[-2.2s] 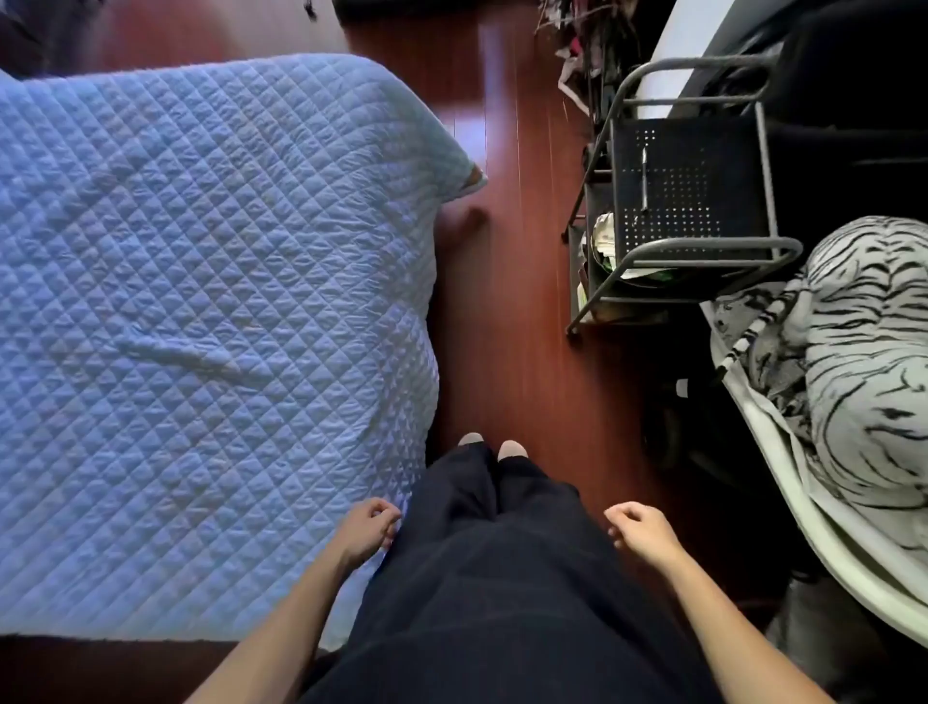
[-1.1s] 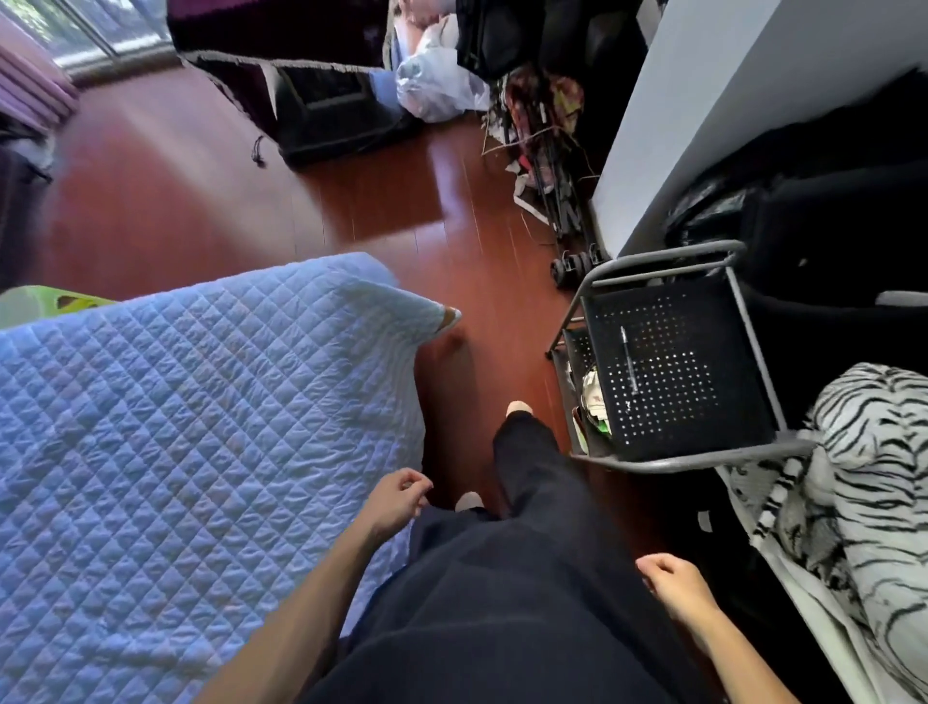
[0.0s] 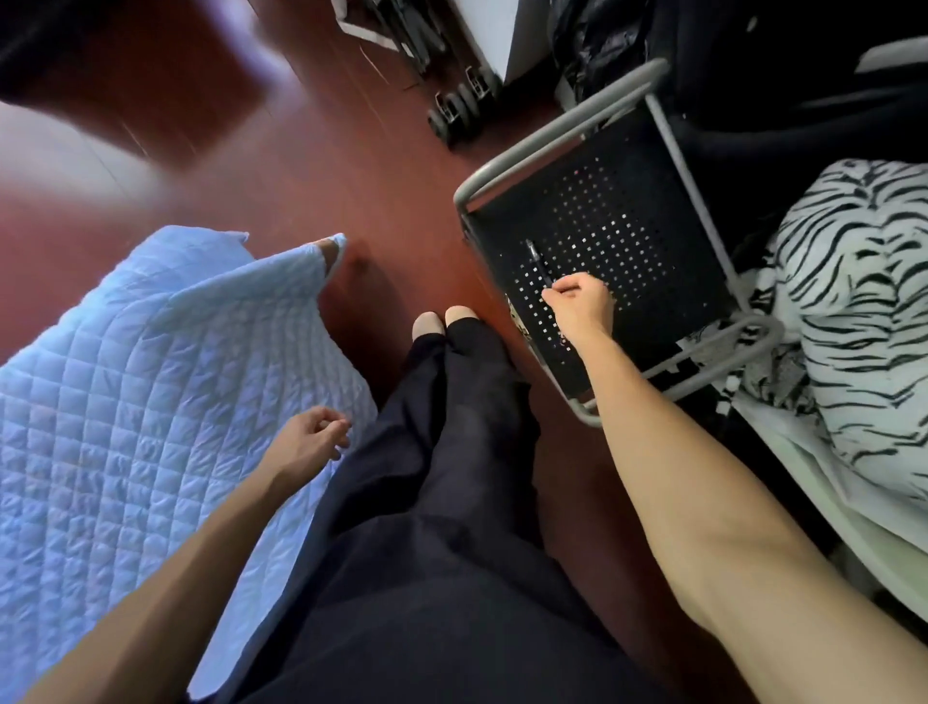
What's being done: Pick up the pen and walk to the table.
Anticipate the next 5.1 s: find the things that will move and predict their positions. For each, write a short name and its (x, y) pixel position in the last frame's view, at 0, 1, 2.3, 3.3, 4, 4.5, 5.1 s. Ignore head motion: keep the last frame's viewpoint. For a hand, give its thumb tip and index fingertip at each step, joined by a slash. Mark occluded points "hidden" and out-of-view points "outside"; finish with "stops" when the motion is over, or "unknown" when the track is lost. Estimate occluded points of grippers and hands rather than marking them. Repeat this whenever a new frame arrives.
pen barrel with black grip: (548, 284) (536, 318) (267, 159) outside outside outside outside
clear pen cap with clip: (532, 253) (519, 278) (198, 96) outside outside outside outside
left hand: (345, 427)/(346, 435) (336, 435)/(342, 443) (201, 447)/(198, 454) outside outside outside outside
right hand: (545, 294)/(551, 293) (523, 313)/(533, 312) (259, 152)/(249, 153) outside outside outside outside

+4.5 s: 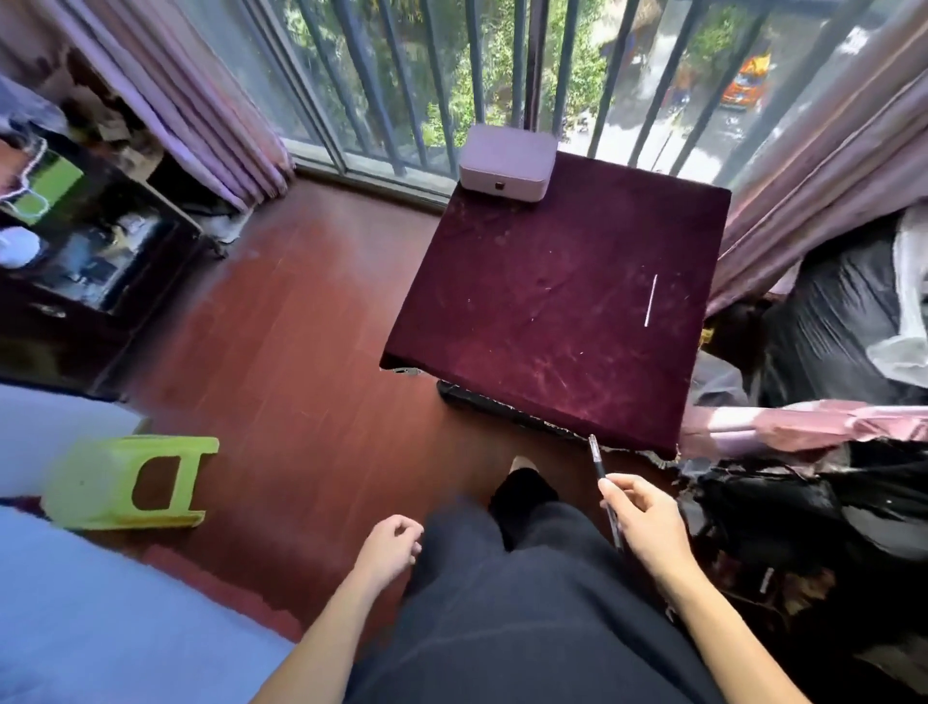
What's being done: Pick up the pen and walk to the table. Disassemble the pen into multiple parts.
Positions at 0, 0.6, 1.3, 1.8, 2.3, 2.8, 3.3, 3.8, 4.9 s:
pen barrel with black grip: (608, 496) (588, 382) (509, 319) (525, 297) (532, 295) (527, 328) (530, 330) (530, 327) (527, 303)
clear pen cap with clip: (594, 450) (593, 342) (527, 277) (545, 279) (546, 279) (534, 318) (537, 321) (537, 318) (551, 280)
left hand: (412, 537)/(420, 546) (402, 407)/(403, 413) (531, 289)/(532, 302) (538, 287)/(546, 303) (535, 286)/(540, 306) (528, 320)/(538, 332) (529, 326)/(540, 334) (530, 324)/(542, 332) (530, 298)/(540, 297)
right hand: (602, 487)/(598, 490) (588, 373)/(582, 373) (509, 321)/(513, 310) (544, 286)/(542, 276) (541, 285)/(537, 279) (534, 323)/(530, 321) (537, 326)/(532, 326) (540, 323)/(533, 325) (556, 277)/(555, 274)

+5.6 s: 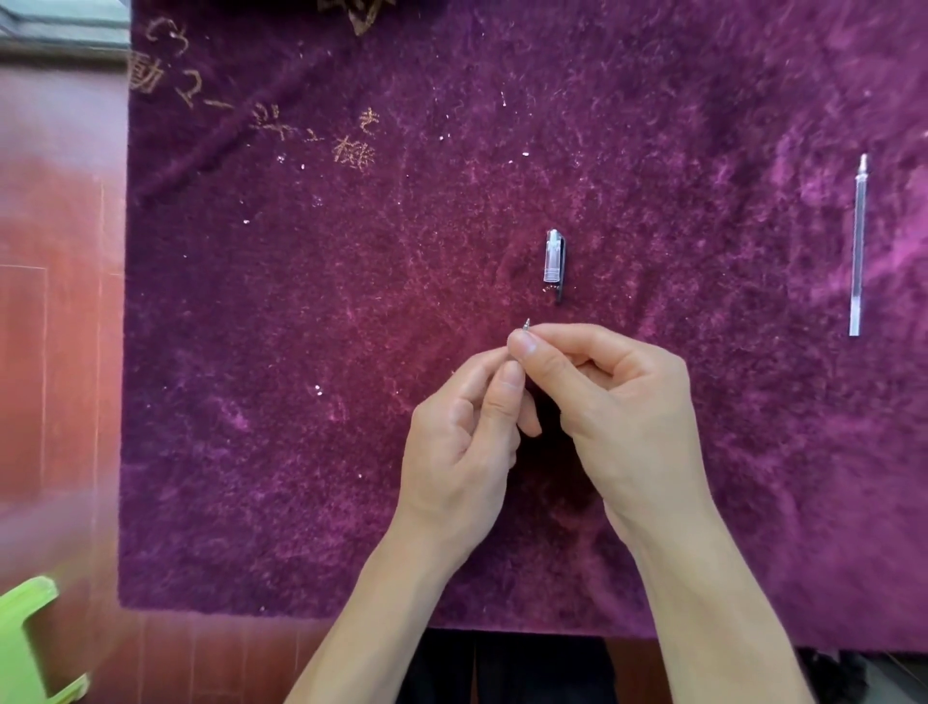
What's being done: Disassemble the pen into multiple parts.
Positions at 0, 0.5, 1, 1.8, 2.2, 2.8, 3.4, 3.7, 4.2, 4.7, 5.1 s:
pen barrel with black grip: (505, 385) (511, 385) (512, 384) (511, 389) (509, 389) (509, 391) (509, 387) (511, 387) (512, 389) (521, 393) (550, 416)
metal cone pen tip: (525, 331) (535, 333) (535, 337) (534, 342) (535, 338) (540, 330) (608, 253) (583, 261) stops
thin ink cartridge: hidden hidden hidden hidden hidden hidden (531, 332) (533, 332) (534, 331) (544, 349) (617, 342)
left hand: (506, 365)/(539, 353) (520, 368)/(540, 365) (508, 367)/(551, 353) (510, 368)/(550, 354) (507, 366)/(551, 356) (507, 370)/(549, 371) (506, 371)/(545, 373) (509, 371)/(544, 375) (509, 371)/(543, 371) (521, 379)/(555, 371) (565, 401)/(586, 402)
right hand: (524, 346)/(521, 349) (538, 343)/(525, 345) (551, 336)/(523, 324) (541, 340)/(525, 344) (537, 343)/(529, 343) (544, 332)/(536, 333) (618, 258)/(612, 249) (585, 264)/(583, 251) (621, 294)/(626, 267) (560, 349)/(547, 342) (672, 291)/(654, 292)

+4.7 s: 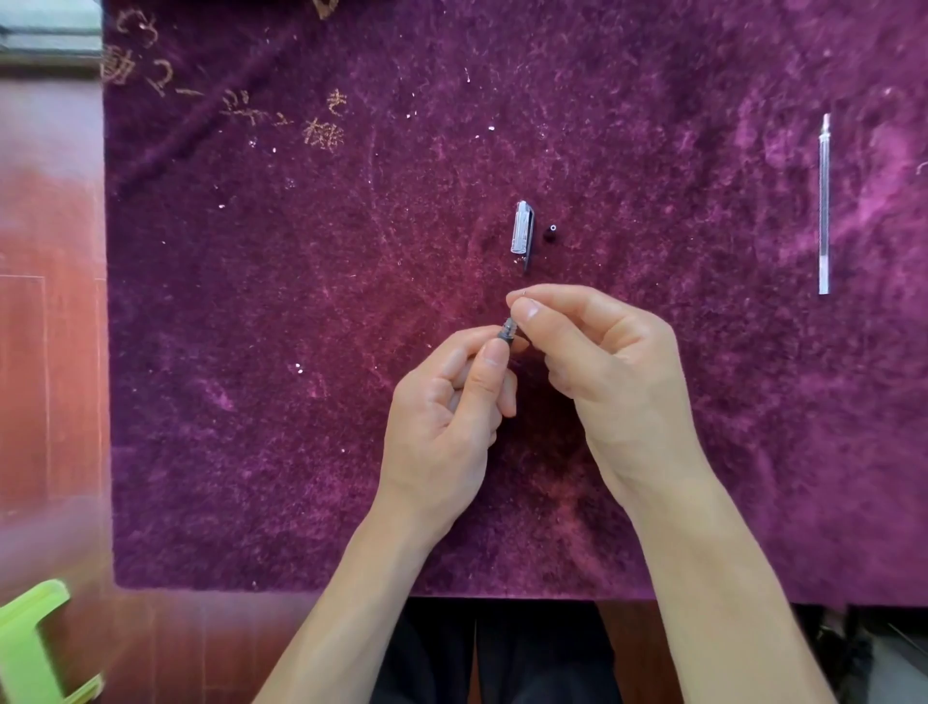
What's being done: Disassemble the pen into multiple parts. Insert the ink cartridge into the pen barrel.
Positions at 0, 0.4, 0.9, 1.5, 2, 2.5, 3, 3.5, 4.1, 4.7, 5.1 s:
pen barrel with black grip: (493, 360) (521, 381) (632, 367) (669, 367) (656, 368) (658, 368) (548, 359) (478, 397) (482, 402) (498, 400) (496, 400)
thin ink cartridge: (515, 316) (581, 304) (791, 249) (836, 204) (780, 206) (767, 206) stops
thin ink cartridge: (824, 205) (824, 205) (824, 205) (824, 205) (824, 205) (843, 199) (710, 261) (578, 290) (587, 300) (600, 296) (565, 325)
left hand: (491, 345)/(526, 337) (534, 364)/(556, 366) (654, 363)/(675, 360) (676, 317)/(698, 312) (667, 319)/(678, 313) (668, 317)/(680, 311) (553, 351)/(582, 337) (482, 387)/(515, 365) (484, 394)/(517, 374) (498, 390)/(529, 374) (495, 387)/(527, 370)
right hand: (530, 316)/(516, 309) (632, 251)/(617, 254) (884, 175)/(871, 169) (853, 111)/(841, 118) (827, 94)/(815, 109) (825, 117)/(815, 149) (724, 163)/(702, 170) (630, 227)/(620, 230) (652, 241)/(640, 240) (651, 243)/(639, 241) (606, 281)/(588, 284)

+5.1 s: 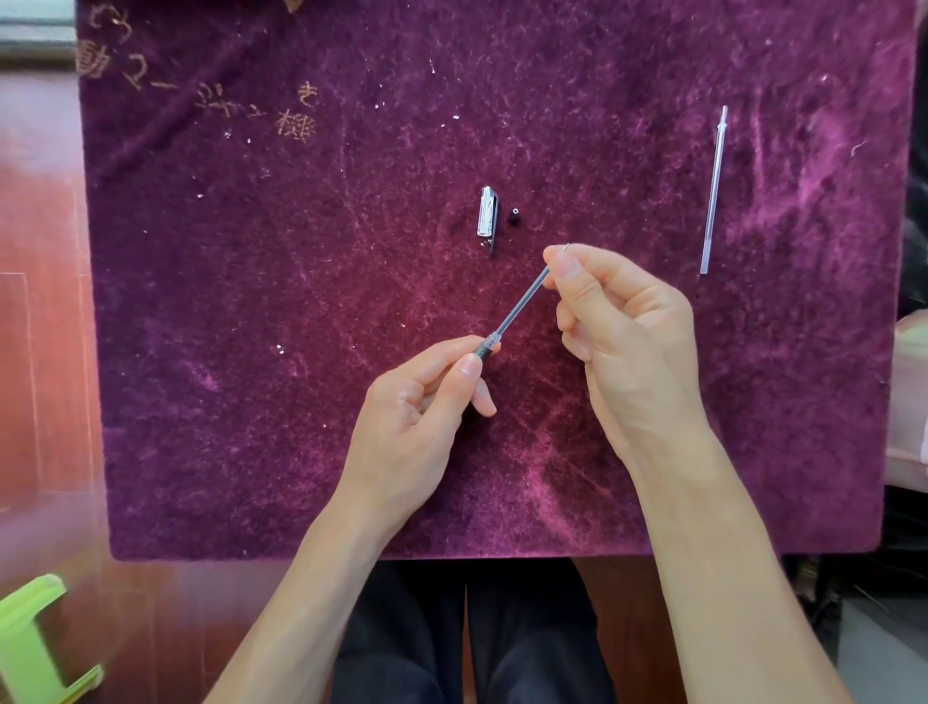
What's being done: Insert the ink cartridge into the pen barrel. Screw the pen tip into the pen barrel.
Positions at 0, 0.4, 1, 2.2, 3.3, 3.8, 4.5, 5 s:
pen barrel with black grip: (465, 373) (460, 372) (453, 353) (463, 334) (465, 338) stops
metal cone pen tip: (515, 215) (515, 215) (515, 215) (505, 259) (497, 286) (501, 292) stops
thin ink cartridge: (523, 300) (493, 327) (474, 291) (485, 265) hidden hidden hidden hidden
left hand: (464, 361)/(493, 345) (461, 359)/(488, 338) (452, 342)/(478, 325) (464, 324)/(483, 307) (468, 329)/(491, 306) stops
right hand: (561, 260)/(546, 262) (517, 317)/(501, 318) (550, 260)/(547, 247) (517, 263)/(504, 252) (504, 287)/(497, 291) (506, 291)/(498, 297) (512, 277)/(489, 269) (509, 283)/(488, 273)

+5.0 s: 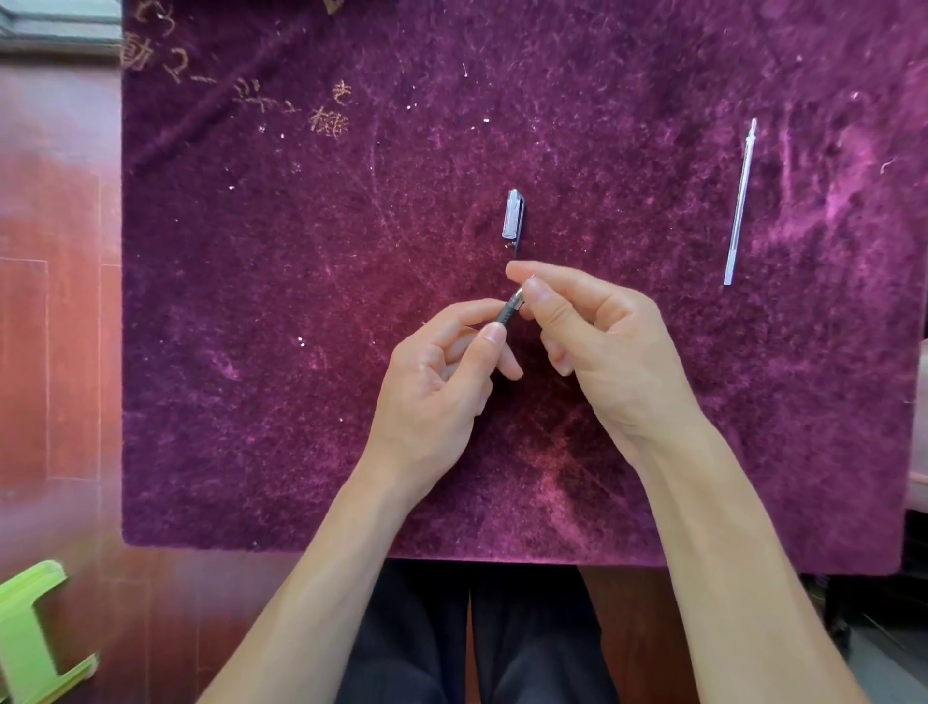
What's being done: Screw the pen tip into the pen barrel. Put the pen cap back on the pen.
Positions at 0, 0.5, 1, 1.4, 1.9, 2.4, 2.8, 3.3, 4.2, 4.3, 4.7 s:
pen barrel with black grip: (490, 340) (489, 339) (484, 345) (468, 344) (473, 331) (478, 341) (480, 348) (478, 351) (475, 351) (475, 351) (497, 389)
clear pen cap with clip: (513, 216) (513, 216) (513, 216) (513, 216) (510, 217) (525, 249) (525, 265) (517, 284) (513, 295) (513, 294) (500, 302)
metal cone pen tip: (519, 296) (518, 296) (516, 298) (480, 280) (491, 261) (505, 279) hidden hidden hidden hidden hidden
left hand: (488, 329)/(514, 310) (488, 331)/(511, 311) (489, 339)/(506, 312) (472, 342)/(480, 322) (474, 330)/(471, 297) (478, 343)/(481, 311) (481, 349)/(482, 316) (477, 348)/(490, 318) (472, 348)/(499, 325) (472, 348)/(497, 323) (503, 364)/(511, 348)
right hand: (534, 285)/(513, 275) (530, 292)/(511, 288) (515, 289)/(516, 305) (537, 205)/(541, 201) (511, 202)/(509, 188) (535, 231)/(539, 217) (536, 244)/(538, 228) (529, 275)/(528, 257) (523, 294)/(524, 279) (522, 295)/(523, 280) (512, 301)/(510, 271)

